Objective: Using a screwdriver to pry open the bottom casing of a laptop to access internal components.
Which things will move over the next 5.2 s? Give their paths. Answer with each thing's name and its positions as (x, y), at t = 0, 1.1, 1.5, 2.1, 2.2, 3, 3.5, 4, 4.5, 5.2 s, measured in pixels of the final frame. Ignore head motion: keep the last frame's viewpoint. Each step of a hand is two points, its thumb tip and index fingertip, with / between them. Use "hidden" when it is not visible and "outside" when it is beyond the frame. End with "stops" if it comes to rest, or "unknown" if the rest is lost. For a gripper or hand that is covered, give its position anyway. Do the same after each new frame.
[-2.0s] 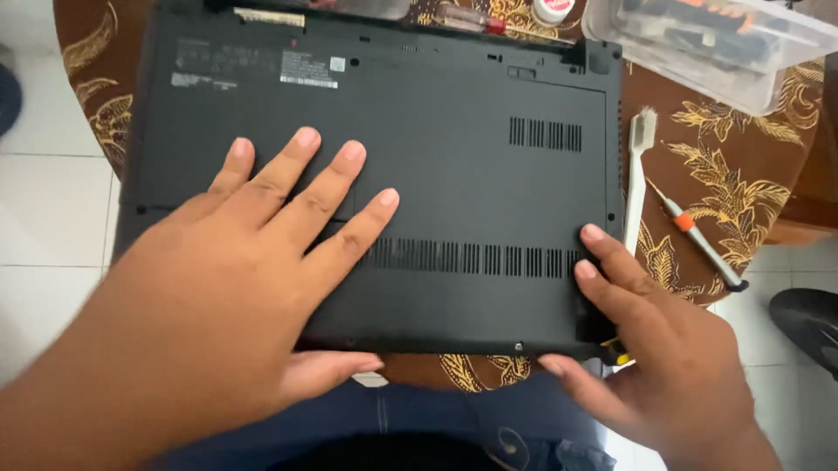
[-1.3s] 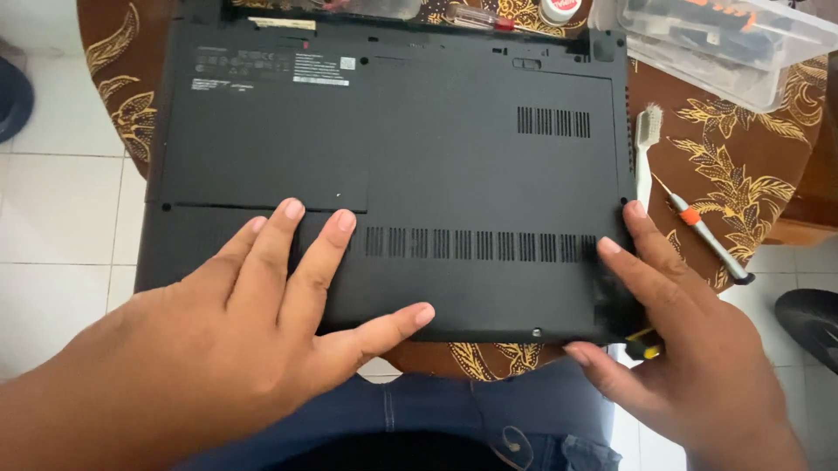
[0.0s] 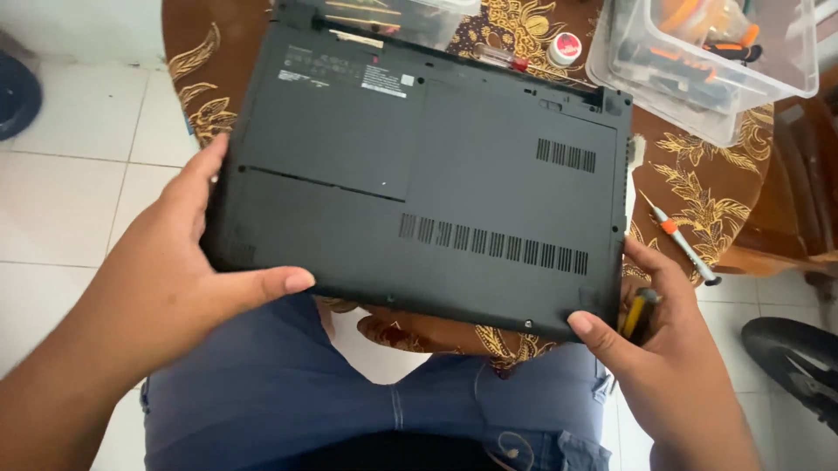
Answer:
black laptop: (422, 181) (430, 160) (442, 163) (431, 173) (429, 172) (429, 177) stops
yellow and black screwdriver: (638, 314) (769, 372) (833, 391) (689, 221) (687, 218) outside (834, 346) (813, 320) (801, 319) (797, 315)
tiny silver screw: (528, 323) (528, 323) (528, 323) (528, 323) (528, 323) (528, 323) (600, 326) (605, 324) (598, 320) (598, 311)
left hand: (307, 273)/(221, 133) (613, 341)/(620, 314) (607, 298)/(570, 311) (582, 307)/(557, 315) (581, 309)/(558, 313) (572, 286)/(546, 310) (570, 294)/(560, 298) (566, 292)/(557, 300) (560, 285)/(546, 308) (555, 287)/(538, 313)
right hand: (578, 315)/(621, 243) (649, 339)/(711, 246) (730, 353)/(775, 251) (663, 218)/(662, 210) (663, 213)/(670, 224) outside outside/(740, 330) outside/(723, 326) (837, 319)/(743, 319) outside/(810, 283)

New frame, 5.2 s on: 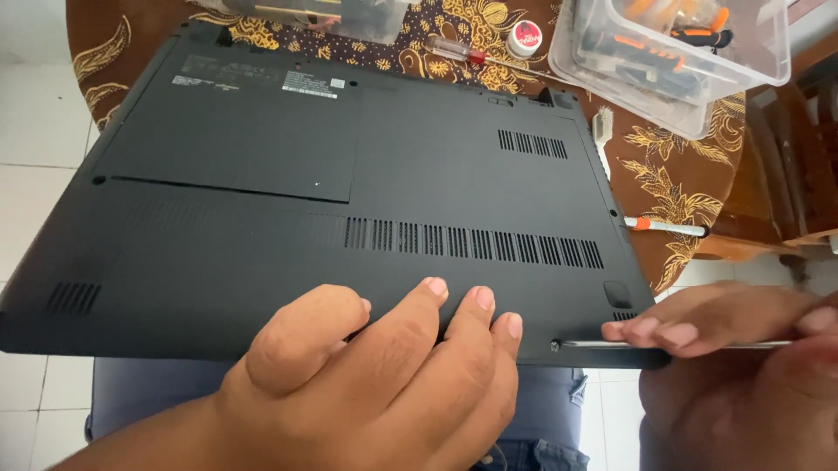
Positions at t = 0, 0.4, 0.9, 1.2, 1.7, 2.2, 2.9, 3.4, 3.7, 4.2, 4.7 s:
yellow and black screwdriver: (775, 344) (778, 352) (716, 392) (704, 382) (665, 386) (655, 381) (670, 356) (672, 354) (645, 364) (677, 385) (669, 423)
tiny silver screw: (555, 345) (555, 344) (520, 348) (506, 347) hidden hidden hidden hidden hidden hidden hidden
left hand: (501, 327)/(483, 356) (504, 326)/(480, 351) (483, 338)/(467, 355) (477, 331)/(441, 360) (456, 356)/(489, 290) (467, 364)/(487, 285) (545, 361)/(601, 343) (568, 369)/(555, 367) (556, 384)/(569, 392) (567, 389)/(536, 387) (563, 394)/(539, 394)
right hand: (836, 354)/(790, 309) (832, 359)/(771, 321) (650, 356)/(655, 361) (607, 351)/(609, 354) (801, 408)/(706, 346) (696, 379)/(676, 360) (797, 410)/(701, 320) (769, 353)/(711, 305) (727, 378)/(659, 339) (685, 424)/(722, 392) outside/(709, 335)

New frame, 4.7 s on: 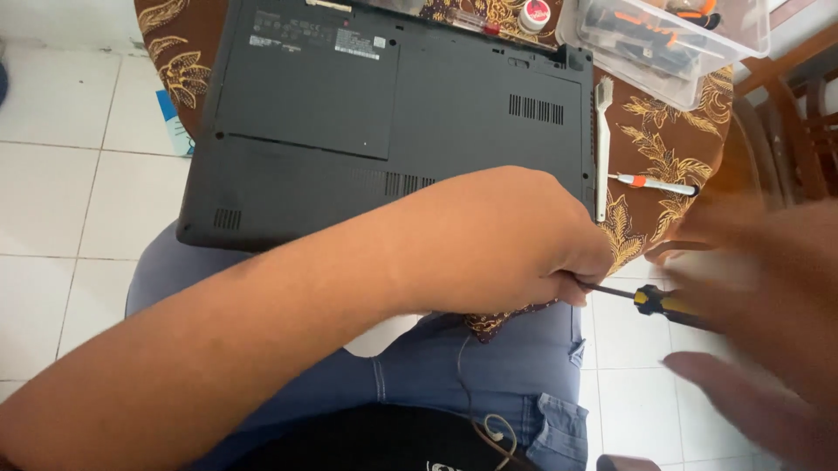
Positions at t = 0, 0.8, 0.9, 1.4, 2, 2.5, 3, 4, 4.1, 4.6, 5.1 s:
yellow and black screwdriver: (659, 302) (662, 302) (660, 290) (649, 313) (630, 335) (616, 335) (630, 338) (737, 321) (732, 314) (740, 337) (721, 351)
left hand: (571, 289)/(551, 291) (578, 298)/(558, 306) (585, 299)/(558, 298) (559, 288)/(572, 315) (572, 325)/(542, 309) (568, 336)/(566, 333) (574, 318)/(572, 305) (488, 250)/(477, 283) (516, 280)/(492, 284) (411, 368)/(406, 376) (447, 368)/(449, 366)
right hand: (684, 346)/(692, 232) (671, 295)/(657, 268) (687, 285)/(729, 302) outside/(722, 375) (640, 428)/(660, 338) (593, 321)/(687, 326) (653, 329)/(696, 382) (698, 333)/(781, 299) (801, 328)/(765, 292) (785, 353)/(763, 314) (781, 372)/(748, 327)

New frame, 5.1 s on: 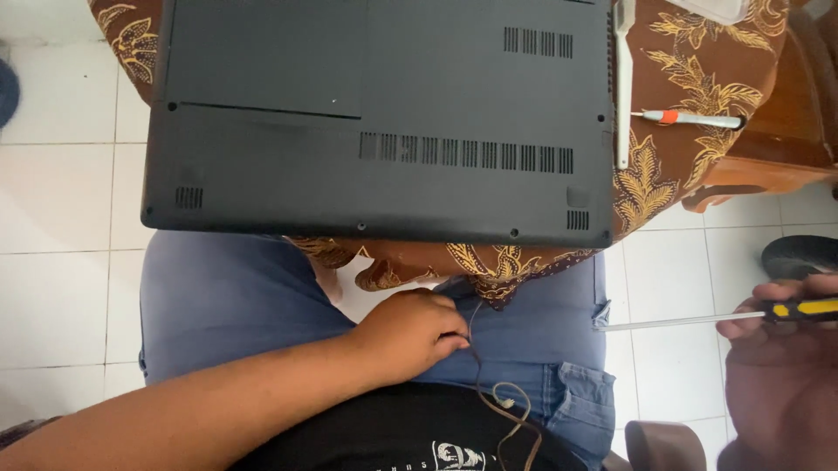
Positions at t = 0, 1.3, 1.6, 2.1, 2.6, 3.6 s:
black laptop: (380, 97) (380, 97) (380, 97) (380, 97) (380, 97) (402, 86)
yellow and black screwdriver: (778, 311) (578, 384) (588, 390) (602, 427) (652, 379) (728, 73)
left hand: (464, 343)/(466, 340) (463, 443)/outside (467, 422)/(481, 389) (495, 423)/(416, 467) (484, 441)/(488, 382) (451, 248)/(456, 142)
right hand: outside/(813, 282) (509, 400)/(509, 385) (522, 390)/(510, 364) (528, 426)/(522, 402) (593, 384)/(582, 368) (703, 72)/(705, 30)

